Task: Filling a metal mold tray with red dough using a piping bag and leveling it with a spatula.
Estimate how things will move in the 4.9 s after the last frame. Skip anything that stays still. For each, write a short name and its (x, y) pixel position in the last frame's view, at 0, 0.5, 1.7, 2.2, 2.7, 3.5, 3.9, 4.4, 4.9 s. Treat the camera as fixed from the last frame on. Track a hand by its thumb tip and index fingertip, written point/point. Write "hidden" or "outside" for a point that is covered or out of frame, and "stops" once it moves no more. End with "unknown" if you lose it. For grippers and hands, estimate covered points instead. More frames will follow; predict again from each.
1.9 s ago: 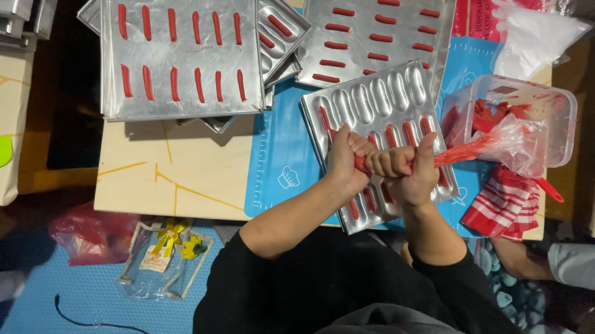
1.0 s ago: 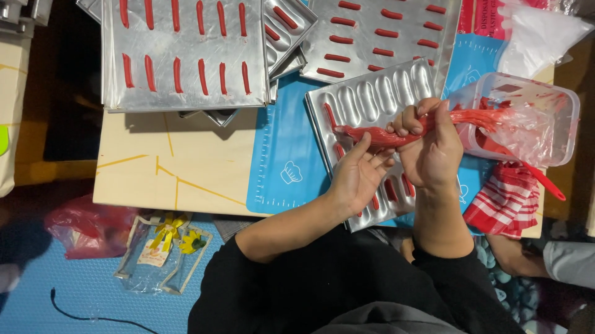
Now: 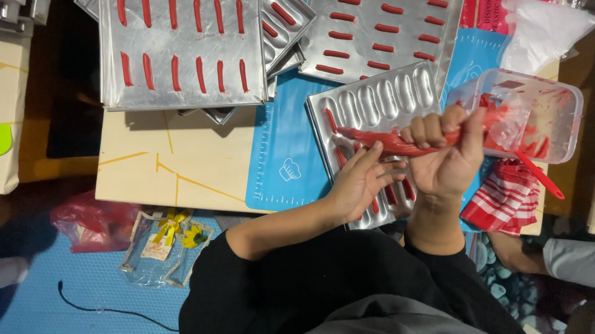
piping bag of red dough: (414, 144) (455, 144) (400, 146) (404, 141) (402, 137) (399, 136) (398, 136) (399, 140) (400, 143)
metal mold tray with oval cavities: (383, 146) (384, 148) (373, 133) stops
left hand: (376, 143)/(388, 147) (326, 150)/(311, 120) (364, 77)/(373, 98) (356, 84)/(368, 96) (351, 84)/(363, 94) (351, 86)/(364, 96) (351, 88)/(365, 99) (352, 94)/(364, 105) (352, 98)/(364, 111)
right hand: (487, 117)/(452, 131) (567, 141)/(516, 160) (455, 149)/(410, 171) (448, 132)/(407, 159) (445, 125)/(406, 155) (445, 121)/(406, 153) (448, 123)/(409, 154) (451, 127)/(411, 159) (452, 132)/(413, 162)

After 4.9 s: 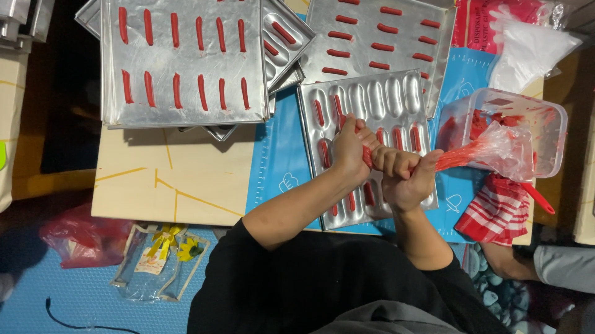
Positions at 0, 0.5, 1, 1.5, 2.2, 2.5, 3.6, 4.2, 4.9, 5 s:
piping bag of red dough: (395, 162) (396, 164) (399, 155) (410, 135) (414, 145) (413, 153) (413, 167) (411, 169) (405, 143) (400, 142)
left hand: (347, 114)/(359, 127) (347, 118)/(360, 130) (346, 119)/(359, 130) (372, 132)/(387, 132) (375, 133)/(382, 137) (400, 144)/(420, 146) (404, 120)/(419, 137) (397, 95)/(394, 113) (410, 106)/(404, 128) (401, 103)/(397, 125)
right hand: (447, 156)/(408, 183) (451, 157)/(411, 183) (451, 141)/(412, 172) (464, 107)/(421, 124) (484, 116)/(441, 130) (483, 150)/(440, 175) (495, 176)/(452, 197) (495, 179)/(452, 201) (396, 151)/(411, 152) (395, 150)/(410, 151)

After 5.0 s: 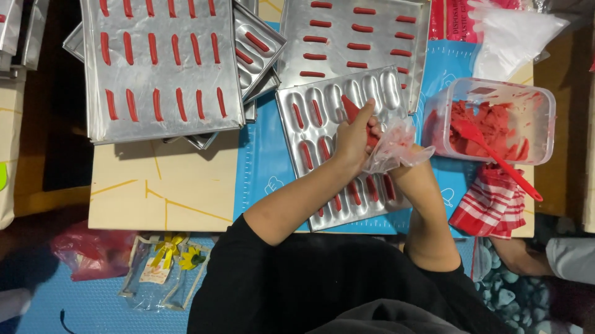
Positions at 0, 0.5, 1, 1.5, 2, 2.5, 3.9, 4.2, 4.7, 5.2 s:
piping bag of red dough: (377, 139) (376, 134) (377, 138) (387, 129) (373, 124) (421, 114) (354, 125) (347, 128) (345, 170) (362, 159)
metal mold tray with oval cavities: (351, 148) (351, 148) (351, 148) (351, 148) (351, 148) (356, 154) (348, 149) (341, 157) stops
left hand: (372, 101)/(372, 124) (359, 95)/(362, 110) (366, 116)/(375, 120) (389, 158)/(382, 166) (405, 162)/(404, 184) (286, 142)/(291, 133) (280, 169)/(277, 156) (272, 175)/(263, 164) (322, 161)/(325, 153) (337, 155)/(346, 148)
right hand: (374, 148)/(388, 148) (364, 133)/(374, 138) (364, 151)/(374, 145) (372, 149)/(382, 137) (362, 114)/(363, 116) (405, 103)/(406, 107) (346, 124)/(346, 127) (343, 116)/(346, 133) (381, 110)/(416, 65) (350, 157)/(344, 139)

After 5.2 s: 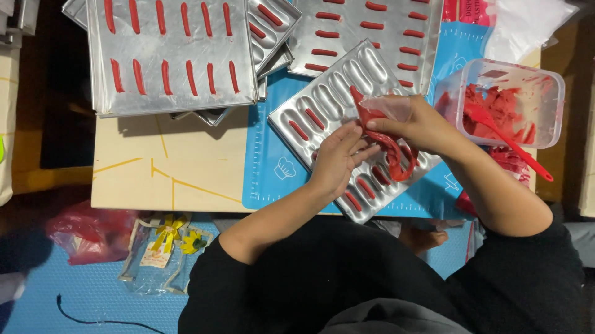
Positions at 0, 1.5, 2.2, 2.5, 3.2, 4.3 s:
piping bag of red dough: (383, 132) (367, 117) (369, 117) (370, 118) (373, 120) (379, 126)
left hand: (359, 127)/(366, 122) (385, 127)/(388, 136) (388, 130)/(393, 136) (389, 131)/(393, 138) (392, 132)/(398, 138) (397, 140)/(403, 142)
right hand: (371, 129)/(365, 112) (335, 107)/(355, 115) (339, 108)/(359, 113) (343, 110)/(360, 113) (346, 113)/(363, 113) (352, 116)/(368, 116)

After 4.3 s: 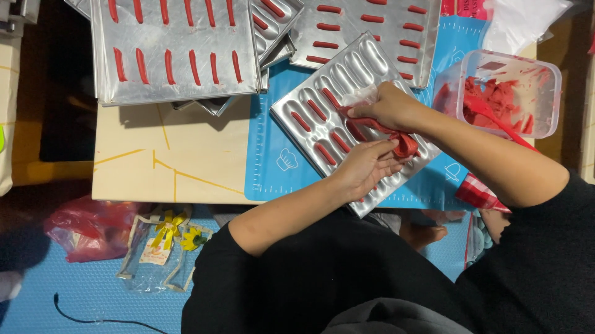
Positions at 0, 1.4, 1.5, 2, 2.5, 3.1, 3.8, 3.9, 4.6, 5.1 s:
piping bag of red dough: (379, 125) (391, 96) (395, 89) (384, 86) (378, 87) (379, 87) (381, 92) (382, 92) (388, 96) (390, 99)
left hand: (398, 139)/(403, 141) (290, 130)/(279, 109) (291, 128)/(279, 109) (291, 126)/(278, 106) stops
right hand: (352, 115)/(368, 115) (363, 97)/(370, 105) (362, 85)/(375, 88) (366, 80)/(389, 73) (360, 80)/(378, 71) (362, 81)/(370, 80) (365, 84)/(382, 78) (364, 84)/(386, 71) (369, 93)/(381, 90) (369, 96)/(382, 94)

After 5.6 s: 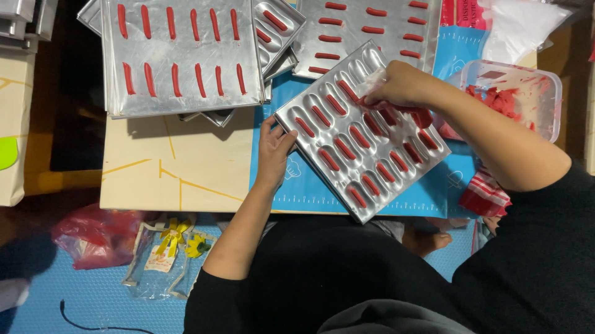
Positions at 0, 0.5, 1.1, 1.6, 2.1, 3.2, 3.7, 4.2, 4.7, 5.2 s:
piping bag of red dough: (390, 100) (414, 76) (392, 77) (389, 75) (391, 77) (397, 89) (399, 92) (400, 93) (397, 90) (420, 79)
right hand: (368, 100)/(380, 98) (392, 80)/(398, 71) (378, 69)/(383, 73) (373, 69)/(380, 74) (374, 71)/(380, 73) (383, 83)/(385, 82) (382, 86)/(386, 83) (382, 87)/(385, 88) (383, 91)/(391, 83) (408, 68)/(411, 90)

